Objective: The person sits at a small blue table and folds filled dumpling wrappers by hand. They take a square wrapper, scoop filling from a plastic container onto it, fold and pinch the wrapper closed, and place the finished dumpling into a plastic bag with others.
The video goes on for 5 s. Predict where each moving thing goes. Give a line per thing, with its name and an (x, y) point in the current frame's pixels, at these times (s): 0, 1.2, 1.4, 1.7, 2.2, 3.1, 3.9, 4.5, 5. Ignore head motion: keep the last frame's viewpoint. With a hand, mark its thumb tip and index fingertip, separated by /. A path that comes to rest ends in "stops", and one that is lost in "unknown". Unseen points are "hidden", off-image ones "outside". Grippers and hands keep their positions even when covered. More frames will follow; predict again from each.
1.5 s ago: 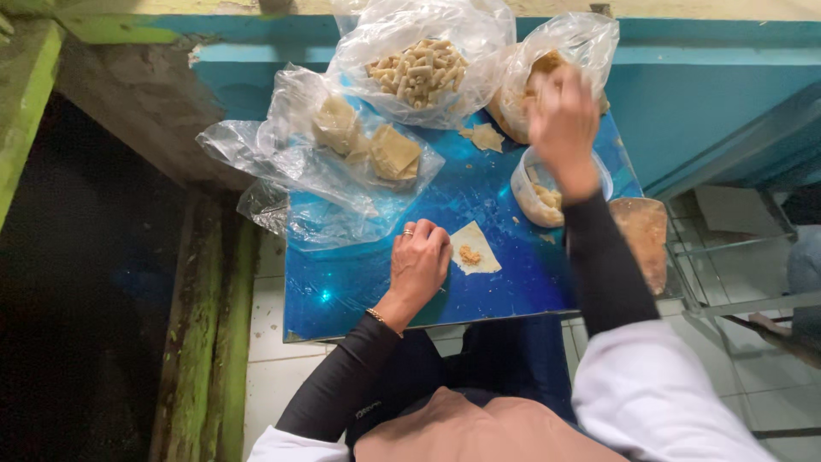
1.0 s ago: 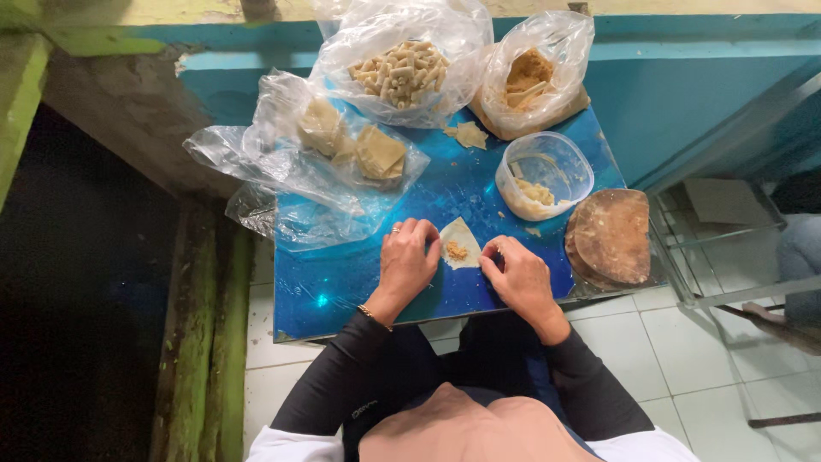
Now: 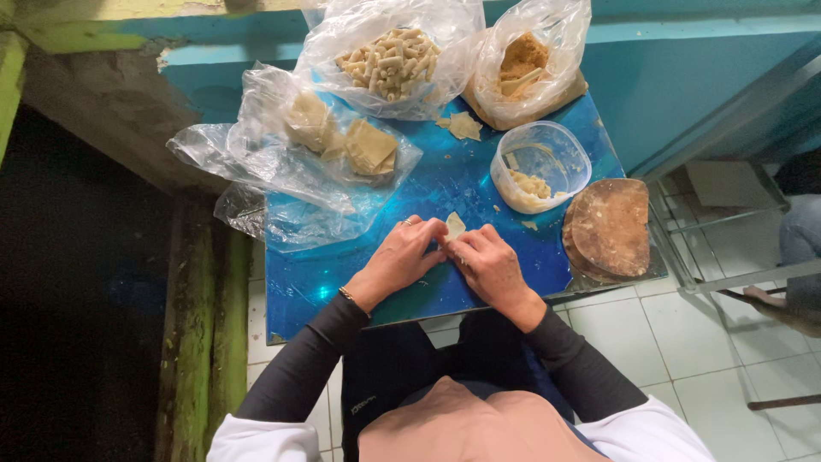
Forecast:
pale dumpling wrapper with filling: (453, 231) (453, 225) (453, 224) (455, 225) (456, 225) (441, 142) hidden hidden hidden
pale dumpling wrapper with filling: hidden hidden hidden hidden hidden hidden (369, 145) (422, 181) (456, 251)
left hand: (443, 254)/(442, 237) (446, 233)/(441, 233) (446, 237)/(440, 230) (445, 235)/(442, 235) (446, 228)/(444, 227) (420, 209)/(426, 202) (426, 217)/(429, 208) (388, 189)/(393, 173) (440, 277)/(437, 270)
right hand: (451, 256)/(445, 243) (452, 246)/(456, 238) (455, 233)/(459, 231) (455, 242)/(459, 231) (455, 237)/(459, 218) (442, 146)/(445, 132) (377, 133)/(378, 134) (444, 179)/(436, 176) (523, 223)/(528, 198)

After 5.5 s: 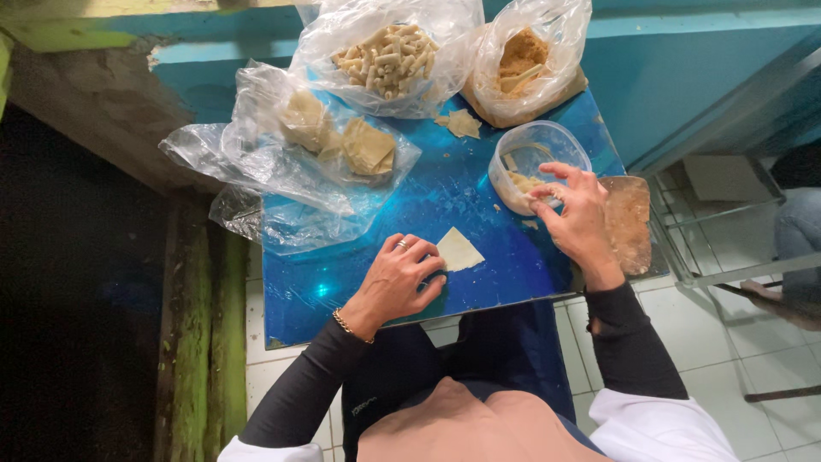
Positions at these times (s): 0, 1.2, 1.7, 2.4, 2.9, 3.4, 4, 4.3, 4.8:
small white plastic spoon: (522, 77) (522, 77) (521, 75) (538, 68) (475, 227) (472, 242) (531, 105) hidden hidden
left hand: (441, 281)/(438, 270) (439, 281)/(436, 271) (440, 281)/(434, 272) (440, 274)/(431, 263) (438, 266)/(446, 239) (446, 283)/(459, 253) (433, 262)/(429, 248) (431, 262)/(422, 256) (435, 263)/(428, 260)
right hand: (532, 205)/(532, 195) (478, 240)/(451, 226) (528, 72)/(531, 61) (562, 53)/(559, 59) (504, 208)/(499, 209) (496, 236)/(493, 229) (567, 95)/(555, 100) (508, 70)/(510, 65) (473, 259)/(478, 256)

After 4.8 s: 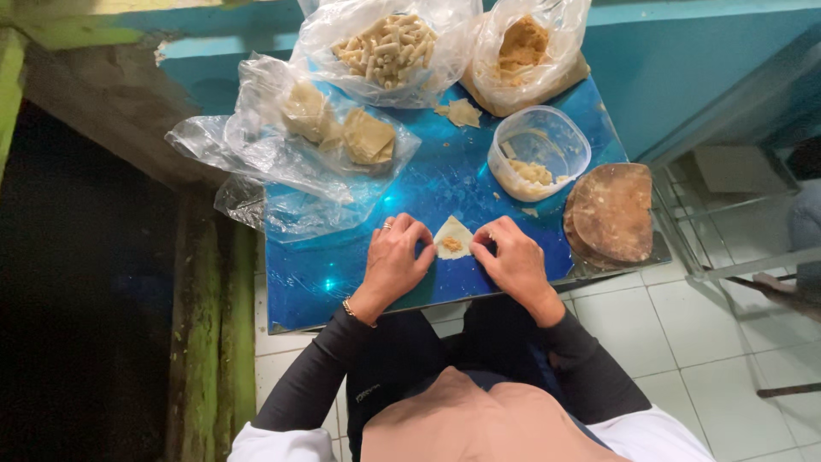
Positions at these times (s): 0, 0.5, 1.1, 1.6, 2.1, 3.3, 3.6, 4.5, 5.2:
pale dumpling wrapper with filling: (453, 240) (451, 239) (452, 239) (453, 235) (449, 227) (453, 223) (448, 225) (450, 208) hidden
left hand: (433, 248)/(426, 245) (435, 248)/(429, 231) (438, 244)/(431, 240) (444, 254)/(441, 251) (445, 239)/(442, 239) (446, 234)/(439, 233) (443, 224)/(438, 222) (446, 217)/(442, 211) (434, 195)/(433, 198)
right hand: (471, 244)/(476, 241) (468, 246)/(477, 239) (467, 247)/(469, 235) (458, 263)/(458, 241) (452, 239)/(455, 234) (453, 228)/(457, 224) (453, 227)/(456, 221) (456, 227)/(452, 204) (369, 114)/(371, 102)

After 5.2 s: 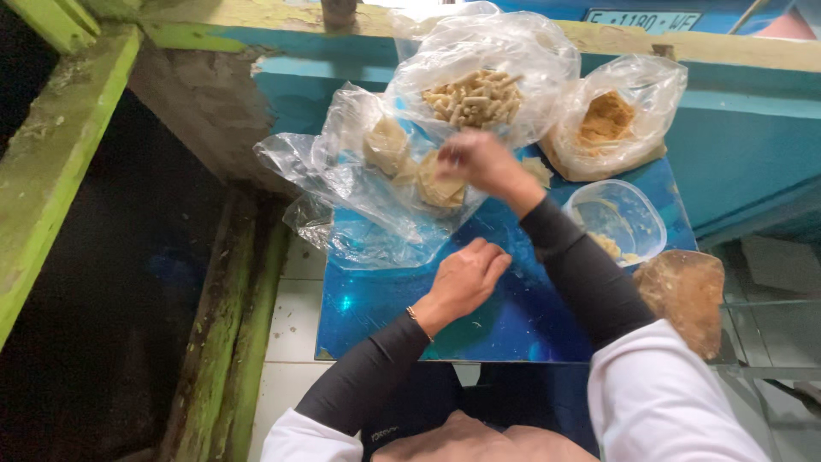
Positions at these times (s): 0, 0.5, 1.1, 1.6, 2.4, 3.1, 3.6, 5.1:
pale dumpling wrapper with filling: hidden (438, 175) (501, 220) (520, 302) (519, 301) (517, 301) (519, 301) (522, 307)
left hand: (505, 257)/(500, 258) (472, 231)/(471, 204) (456, 230)/(458, 207) (500, 326)/(504, 314) (503, 328)/(503, 312) (502, 330)/(500, 316) (506, 329)/(497, 318) (502, 326)/(516, 297)
right hand: (449, 162)/(453, 151) (450, 171)/(448, 172) (517, 224)/(510, 219) (596, 290)/(605, 268) (567, 308)/(552, 284) (557, 312)/(533, 292) (609, 132)/(611, 132) (564, 302)/(561, 297)

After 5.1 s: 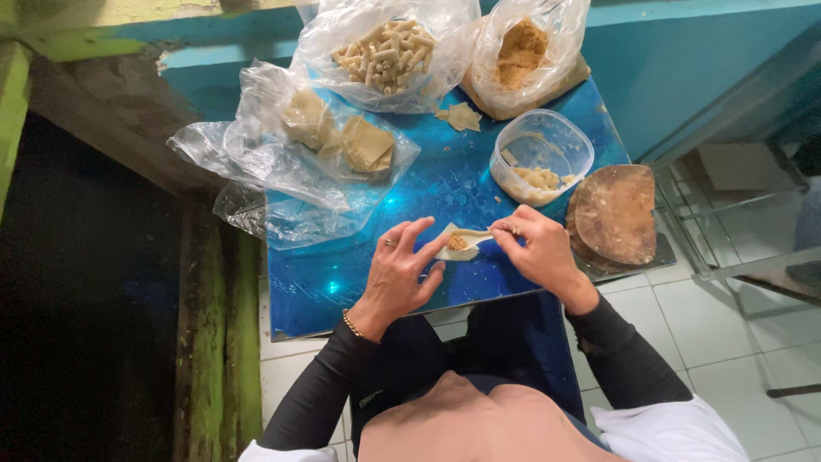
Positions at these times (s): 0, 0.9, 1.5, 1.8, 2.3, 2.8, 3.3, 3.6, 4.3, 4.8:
small white plastic spoon: (470, 239) (481, 223) (505, 129) (517, 81) stops
left hand: (440, 267)/(446, 236) (428, 256)/(431, 236) (433, 254)/(426, 245) (434, 251)/(427, 245) (438, 248)/(430, 246) (449, 261)/(446, 254) (446, 241)/(441, 239) (440, 233)/(435, 227) (447, 238)/(443, 237) (449, 238)/(446, 235)
right hand: (496, 233)/(494, 229) (515, 214)/(512, 211) (508, 71)/(506, 52) (476, 248)/(485, 242) (472, 248)/(478, 242) (463, 264)/(462, 246) (453, 243)/(459, 236) (454, 248)/(454, 240) (458, 253)/(459, 245) (458, 244)/(456, 234)

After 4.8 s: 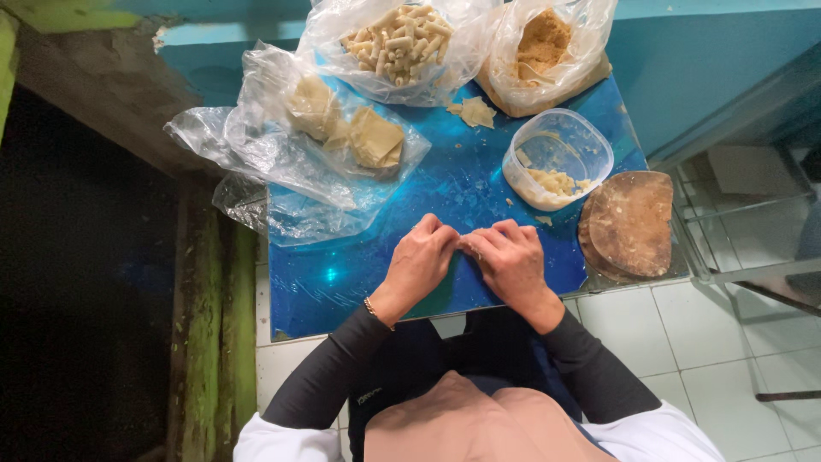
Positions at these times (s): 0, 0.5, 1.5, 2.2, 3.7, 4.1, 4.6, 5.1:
pale dumpling wrapper with filling: (460, 243) (459, 233) (406, 194) (427, 208) (439, 217) (435, 222) hidden hidden
left hand: (457, 243)/(454, 239) (455, 238)/(450, 231) (397, 200)/(397, 179) (424, 212)/(425, 193) (433, 218)/(434, 198) (426, 217)/(419, 193) (383, 196)/(380, 172) (389, 199)/(379, 181)
right hand: (466, 250)/(465, 239) (466, 240)/(463, 229) (411, 185)/(406, 204) (538, 192)/(549, 186) (474, 226)/(451, 212) (434, 225)/(439, 211) (413, 12)/outside (377, 140)/(375, 125)

